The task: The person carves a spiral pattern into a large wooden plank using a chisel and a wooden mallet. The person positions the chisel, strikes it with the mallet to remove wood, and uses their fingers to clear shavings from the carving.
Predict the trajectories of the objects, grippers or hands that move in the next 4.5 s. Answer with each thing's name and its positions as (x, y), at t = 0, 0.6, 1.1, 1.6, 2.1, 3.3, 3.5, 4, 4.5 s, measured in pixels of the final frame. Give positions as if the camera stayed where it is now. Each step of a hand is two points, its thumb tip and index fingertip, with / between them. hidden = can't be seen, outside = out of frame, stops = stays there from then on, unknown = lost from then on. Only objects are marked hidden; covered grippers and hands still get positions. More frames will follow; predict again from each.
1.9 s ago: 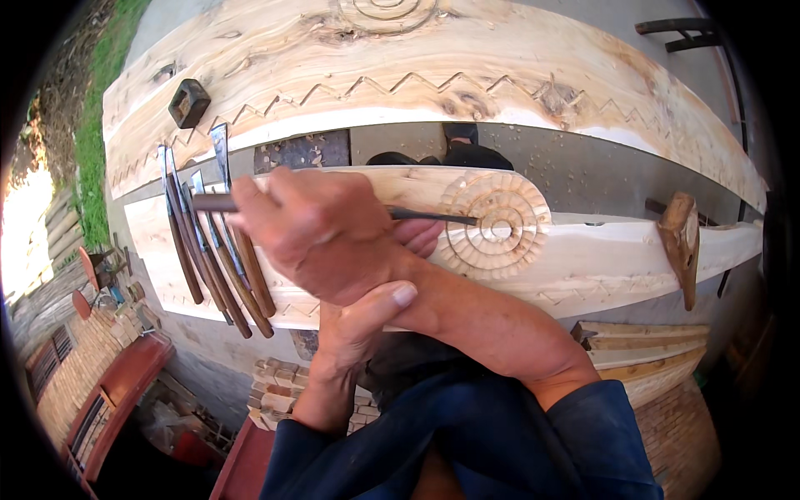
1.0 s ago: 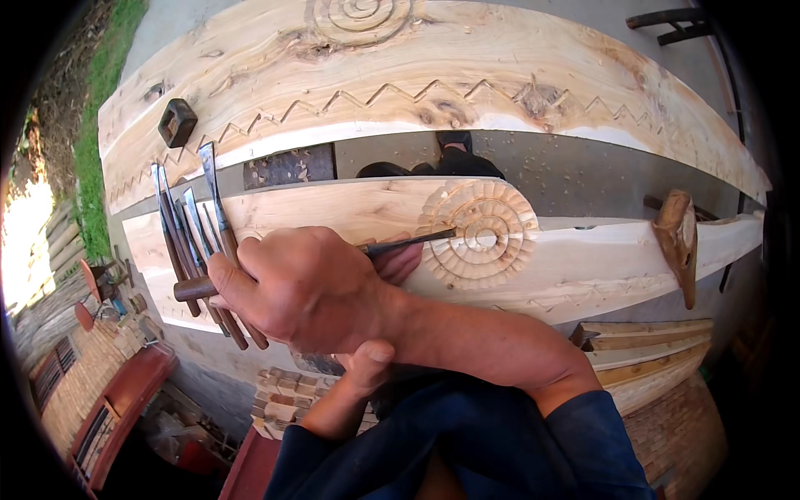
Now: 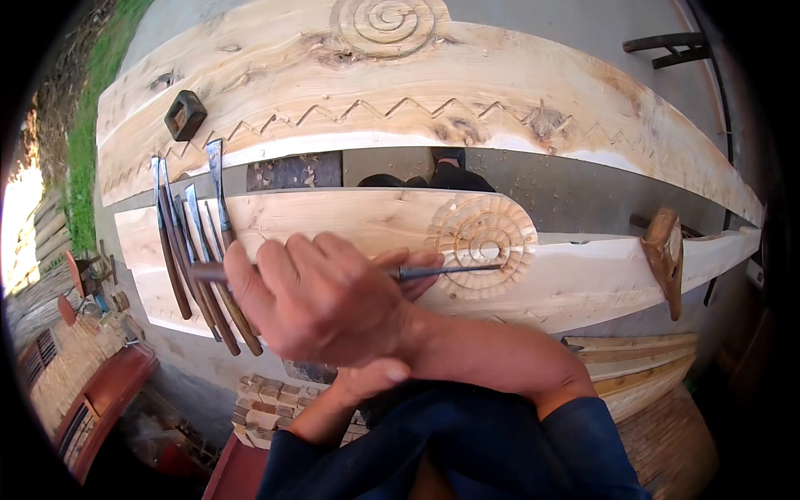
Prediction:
long gouge chisel with dark wooden handle: (350, 272) (437, 324) (571, 103) (507, 83) (500, 107) (486, 104) (480, 105) (514, 105) (516, 107)
left hand: (413, 357)/(409, 248) (469, 381)/(452, 333) (513, 476)/(537, 456) (489, 148)/(487, 121) (486, 155)/(481, 133) (494, 145)/(485, 116) (491, 144)/(484, 115) (497, 156)/(494, 123) (501, 164)/(500, 126)
right hand: (255, 287)/(253, 251) (394, 327)/(395, 286) outside outside outside outside outside outside outside

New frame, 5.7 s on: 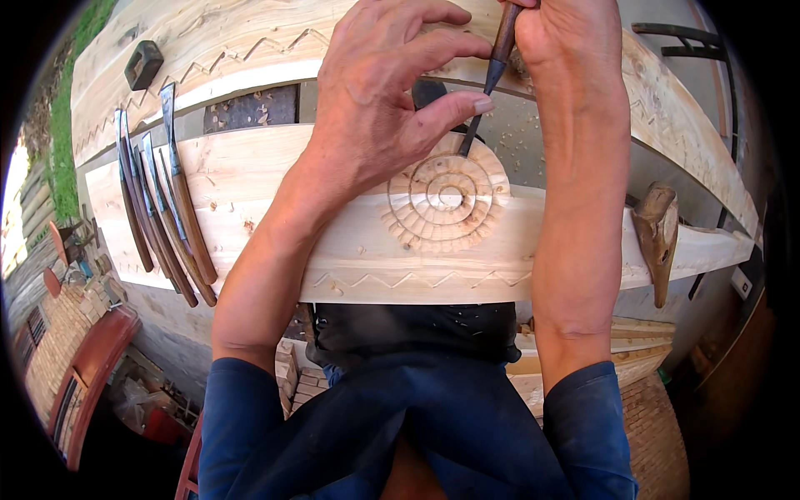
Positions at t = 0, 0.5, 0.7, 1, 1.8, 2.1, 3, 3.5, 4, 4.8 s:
long gouge chisel with dark wooden handle: (504, 40) (499, 40) (498, 41) (484, 51) (488, 46) (472, 46) outside (447, 33) (444, 35) (439, 40)
left hand: (478, 101)/(485, 44) (472, 95)/(478, 45) (478, 96)/(489, 42) (467, 100)/(478, 58) (470, 99)/(477, 54) (472, 90)/(463, 54) (466, 118)/(448, 101) (466, 82)/(444, 51) (459, 78)/(436, 54) (455, 66)/(445, 26)

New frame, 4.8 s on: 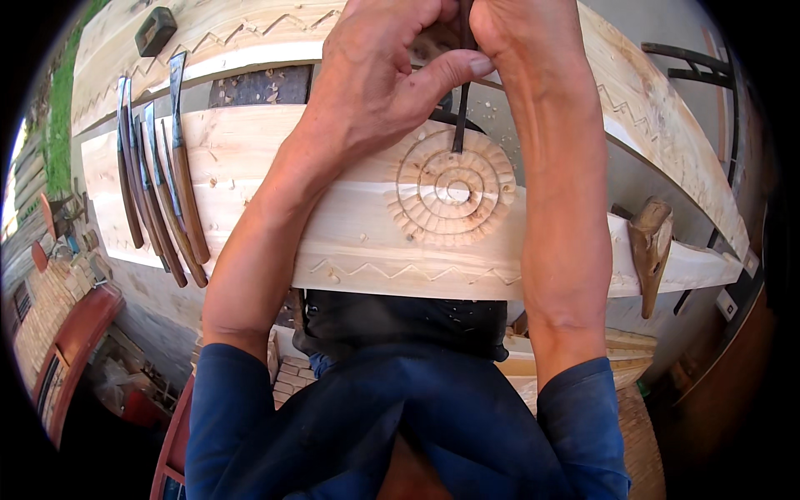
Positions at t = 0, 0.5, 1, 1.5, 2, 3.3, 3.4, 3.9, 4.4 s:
long gouge chisel with dark wooden handle: (468, 37) (463, 40) (460, 37) (461, 36) (460, 26) (456, 45) (559, 54) (604, 96) (591, 95)
left hand: (479, 65)/(475, 25) (475, 71)/(467, 28) (472, 72)/(458, 35) (470, 57)/(457, 38) (475, 80)/(457, 31) (405, 69)/(361, 82) (412, 58)/(383, 74) (465, 68)/(463, 56) (551, 142)/(543, 107)
right hand: outside outside outside outside outside outside outside (689, 45)/(662, 32) (697, 44)/(667, 50)

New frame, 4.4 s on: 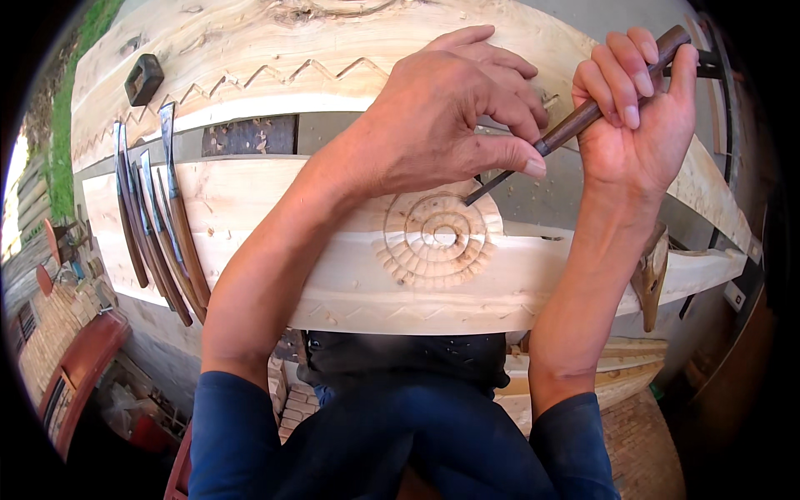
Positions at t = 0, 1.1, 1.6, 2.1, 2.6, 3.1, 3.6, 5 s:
long gouge chisel with dark wooden handle: (575, 124) (524, 92) (562, 98) (537, 95) (604, 149) (665, 111) hidden (615, 184)
left hand: (534, 178)/(526, 141) (510, 127)/(495, 107) (524, 124)/(506, 113) (520, 129)/(499, 112) (527, 90)/(516, 94) (381, 275)/(376, 274) (413, 282)/(401, 281) (636, 248)/(623, 157)
right hand: (684, 48)/(653, 63) outside/(555, 0) (639, 6)/(608, 21) outside/(570, 8) (705, 97)/(680, 99) unknown

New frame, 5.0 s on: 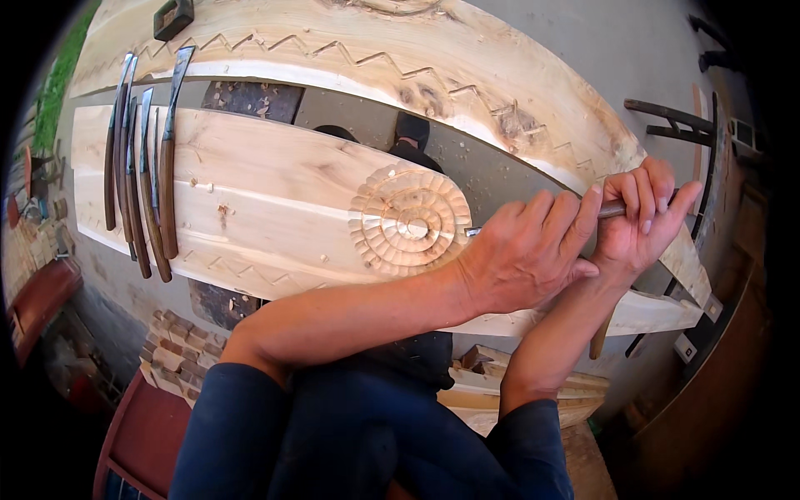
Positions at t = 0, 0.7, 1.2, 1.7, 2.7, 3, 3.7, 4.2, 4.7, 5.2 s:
long gouge chisel with dark wooden handle: (581, 212) (570, 203) (570, 189) (564, 193) (578, 201) (577, 198) (567, 195) (560, 198) (570, 206) (571, 209)
left hand: (592, 270)/(593, 189) (567, 224)/(594, 172) (561, 207)/(588, 157) (563, 209)/(581, 160) (575, 223)/(601, 173) (575, 218)/(600, 170) (566, 211)/(591, 167) (558, 216)/(581, 172) (570, 230)/(596, 181) (569, 234)/(595, 185)
right hand: (696, 181)/(670, 199) (699, 172)/(664, 198) (684, 131)/(662, 173) (672, 136)/(651, 174) (705, 156)/(673, 194) (700, 149)/(672, 192) (682, 144)/(659, 182) (672, 146)/(650, 181) (691, 170)/(663, 202) (688, 166)/(663, 197)

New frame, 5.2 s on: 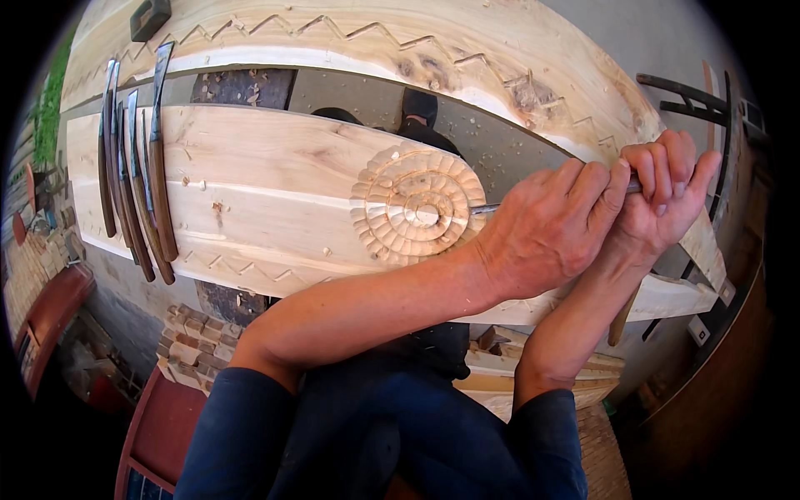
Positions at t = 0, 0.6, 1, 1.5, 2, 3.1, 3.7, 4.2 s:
long gouge chisel with dark wooden handle: (594, 191) (585, 192) (589, 205) (569, 330) (375, 305) (220, 153) stops
wooden mallet: (624, 314) (624, 314) (624, 314) (624, 314) (624, 314) (626, 324) (625, 283) (632, 288)
short narrow chisel: (148, 187) (148, 187) (148, 187) (148, 187) (148, 187) (136, 186) (106, 180) (148, 284)
left hand: (591, 218)/(620, 166) (583, 209)/(608, 161) (586, 221)/(616, 172) (544, 329)/(594, 304) (332, 289)/(320, 270) (166, 172)/(155, 179) (111, 173)/(112, 181) (135, 252)/(133, 182)
right hand: (712, 149)/(689, 182) (696, 139)/(679, 174) (709, 168)/(686, 205) (697, 333)/(648, 330) (385, 425)/(391, 359) (610, 278)/(634, 265) (610, 271)/(648, 258) (613, 271)/(643, 260)

